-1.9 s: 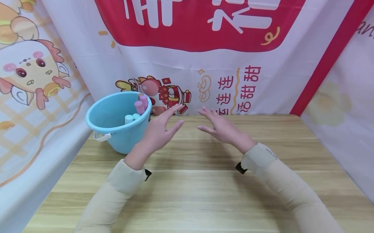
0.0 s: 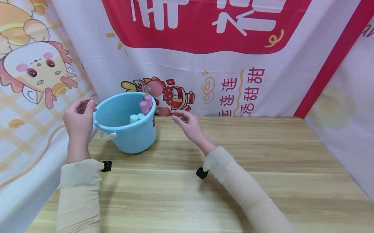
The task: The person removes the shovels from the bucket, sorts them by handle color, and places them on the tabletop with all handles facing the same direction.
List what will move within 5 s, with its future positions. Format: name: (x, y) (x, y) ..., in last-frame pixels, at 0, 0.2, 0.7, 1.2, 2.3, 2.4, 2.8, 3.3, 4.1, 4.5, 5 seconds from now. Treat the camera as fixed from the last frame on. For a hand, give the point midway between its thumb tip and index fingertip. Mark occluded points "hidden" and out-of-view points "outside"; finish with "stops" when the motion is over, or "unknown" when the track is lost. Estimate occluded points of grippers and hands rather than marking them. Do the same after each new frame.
light blue plastic bucket: (127, 123) (127, 123) (127, 123) (126, 123) (127, 122) (127, 122) (128, 123) (129, 123) (134, 124) (136, 124) (139, 124)
left hand: (90, 99) (88, 100) (84, 103) (87, 105) (92, 108) (92, 109) (94, 110) (95, 111) (101, 110) (104, 110) (106, 110)
right hand: (170, 114) (167, 115) (155, 115) (151, 113) (149, 112) (149, 112) (150, 112) (151, 112) (156, 112) (160, 113) (163, 113)

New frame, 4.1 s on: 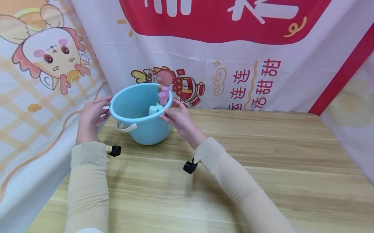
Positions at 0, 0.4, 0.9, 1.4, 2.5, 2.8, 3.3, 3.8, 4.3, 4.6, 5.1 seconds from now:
light blue plastic bucket: (143, 114) (146, 115) (149, 115) (152, 116) (160, 117) (162, 117) (168, 118) (172, 119) (178, 120) (181, 120) (186, 121)
left hand: (111, 99) (114, 99) (116, 99) (119, 99) (128, 100) (130, 100) (137, 100) (140, 101) (146, 102) (149, 103) (153, 104)
right hand: (166, 103) (169, 104) (173, 104) (177, 105) (186, 106) (189, 106) (196, 106) (201, 107) (207, 108) (210, 108) (216, 109)

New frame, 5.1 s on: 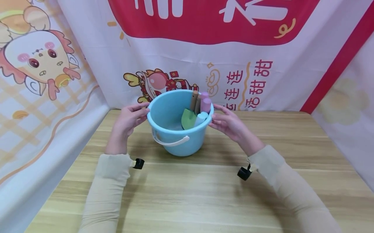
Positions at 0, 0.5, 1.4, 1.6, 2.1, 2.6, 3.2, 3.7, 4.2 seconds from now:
light blue plastic bucket: (181, 123) (186, 123) (192, 124) (193, 124) (198, 124) stops
left hand: (147, 106) (152, 106) (158, 107) (159, 108) (163, 109) (166, 110) stops
right hand: (210, 110) (215, 111) (222, 111) (223, 111) (227, 111) (230, 111) (232, 112) stops

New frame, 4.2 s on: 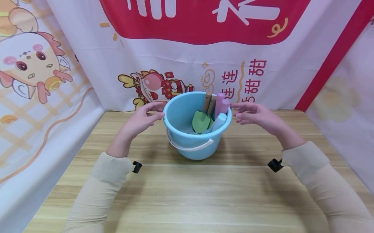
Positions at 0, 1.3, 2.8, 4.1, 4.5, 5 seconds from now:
right hand: (231, 111) (228, 103) (220, 99) (221, 92) (220, 88) (220, 85)

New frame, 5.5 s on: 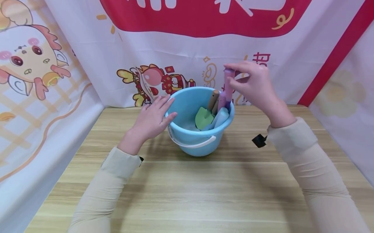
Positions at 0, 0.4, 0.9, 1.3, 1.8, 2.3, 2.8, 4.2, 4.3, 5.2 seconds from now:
purple shovel with pink handle: (228, 95) (230, 93) (231, 90) (234, 86) (241, 80) (250, 78) (261, 75) (278, 83) (278, 85) (268, 102)
right hand: (224, 72) (224, 67) (226, 60) (230, 52) (243, 42) (261, 39) (283, 36) (315, 63) (313, 66) (296, 88)

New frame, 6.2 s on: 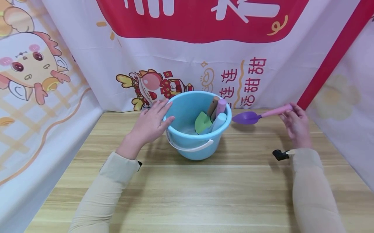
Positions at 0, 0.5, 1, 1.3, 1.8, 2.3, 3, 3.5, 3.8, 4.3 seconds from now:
purple shovel with pink handle: (261, 116) (258, 117) (257, 118) (255, 119) (255, 120) (254, 120) (254, 123) stops
right hand: (284, 106) (278, 108) (275, 109) (275, 110) (274, 110) (273, 112) (273, 118) (272, 119) (272, 119) (276, 118)

